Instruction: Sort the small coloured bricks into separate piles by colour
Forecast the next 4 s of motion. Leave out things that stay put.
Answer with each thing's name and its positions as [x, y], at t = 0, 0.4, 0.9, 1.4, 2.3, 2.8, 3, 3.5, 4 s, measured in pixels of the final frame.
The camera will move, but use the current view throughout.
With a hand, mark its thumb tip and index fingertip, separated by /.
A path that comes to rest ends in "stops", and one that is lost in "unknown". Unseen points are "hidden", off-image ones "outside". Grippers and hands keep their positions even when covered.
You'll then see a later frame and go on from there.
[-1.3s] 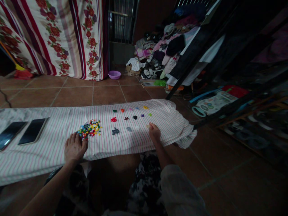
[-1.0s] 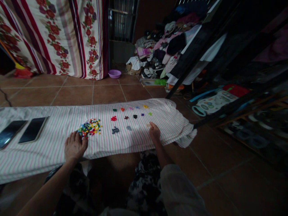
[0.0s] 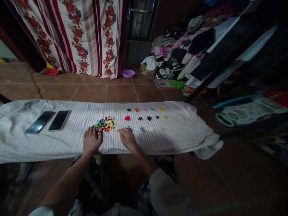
white brick: hidden hidden hidden [113, 122] [127, 125] [153, 133] [153, 133] [160, 131] [154, 129]
right hand: [121, 133]/[116, 131] [114, 125]/[111, 125] [114, 124]/[111, 124] [114, 124]/[112, 125] [129, 128]/[126, 125] [154, 135]/[152, 132] [155, 136]/[153, 133] [163, 134]/[161, 130] [157, 131]/[153, 129]

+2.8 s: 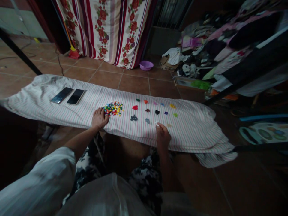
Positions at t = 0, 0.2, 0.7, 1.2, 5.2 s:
white brick: [158, 125] [158, 125] [167, 125] [161, 122] [157, 122]
right hand: [159, 126]/[157, 124] [159, 128]/[158, 125] [169, 128]/[167, 125] [162, 125]/[159, 123] [139, 131]/[139, 126]

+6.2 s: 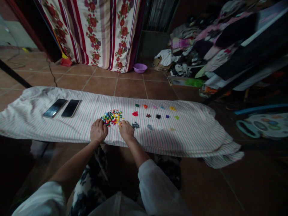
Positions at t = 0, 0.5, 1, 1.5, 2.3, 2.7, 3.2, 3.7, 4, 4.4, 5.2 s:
yellow brick: [119, 124] [126, 124] [149, 123] [172, 119] hidden hidden [176, 109] [176, 109] [176, 109] [176, 109] hidden
small beige brick: hidden hidden hidden hidden hidden hidden hidden hidden [122, 118] [123, 121] [139, 131]
left hand: [105, 125]/[104, 120] [105, 125]/[104, 121] [105, 126]/[104, 121] [105, 127]/[105, 122] [105, 126]/[103, 122] [106, 126]/[104, 121] [106, 126]/[104, 121] [106, 125]/[104, 120] [107, 126]/[103, 119] [113, 123]/[105, 114] [123, 121]/[123, 115]
right hand: [120, 125]/[120, 125] [127, 124]/[125, 123] [148, 124]/[146, 122] [171, 119]/[170, 118] unknown

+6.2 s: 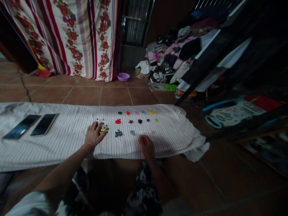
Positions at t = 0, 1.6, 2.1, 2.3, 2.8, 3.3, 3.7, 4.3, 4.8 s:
dark green brick: hidden hidden hidden hidden hidden [107, 133] [106, 132] [121, 115] [120, 112]
left hand: [104, 132]/[101, 123] [104, 132]/[104, 126] [103, 133]/[103, 128] [103, 134]/[103, 129] [101, 137]/[94, 127] [100, 133]/[98, 126] stops

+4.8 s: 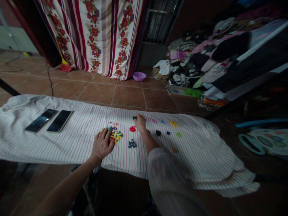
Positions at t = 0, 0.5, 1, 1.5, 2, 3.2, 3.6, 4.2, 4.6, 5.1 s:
dark green brick: hidden hidden hidden [121, 134] [121, 135] [130, 122] [136, 118] [133, 117] stops
right hand: [136, 119]/[135, 117] [136, 119]/[133, 115] [129, 126]/[126, 125] [124, 137]/[121, 135] [124, 137]/[121, 135] [131, 124]/[129, 122] [139, 119]/[137, 117] [132, 119]/[132, 116] [134, 117]/[132, 115] [120, 132]/[119, 127]

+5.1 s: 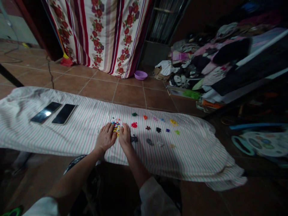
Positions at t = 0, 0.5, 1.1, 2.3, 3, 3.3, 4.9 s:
left hand: [115, 134]/[115, 127] [111, 132]/[112, 128] [118, 126]/[120, 121] [116, 137]/[117, 126] [117, 140]/[114, 127] [117, 136]/[117, 126] [114, 141]/[116, 132]

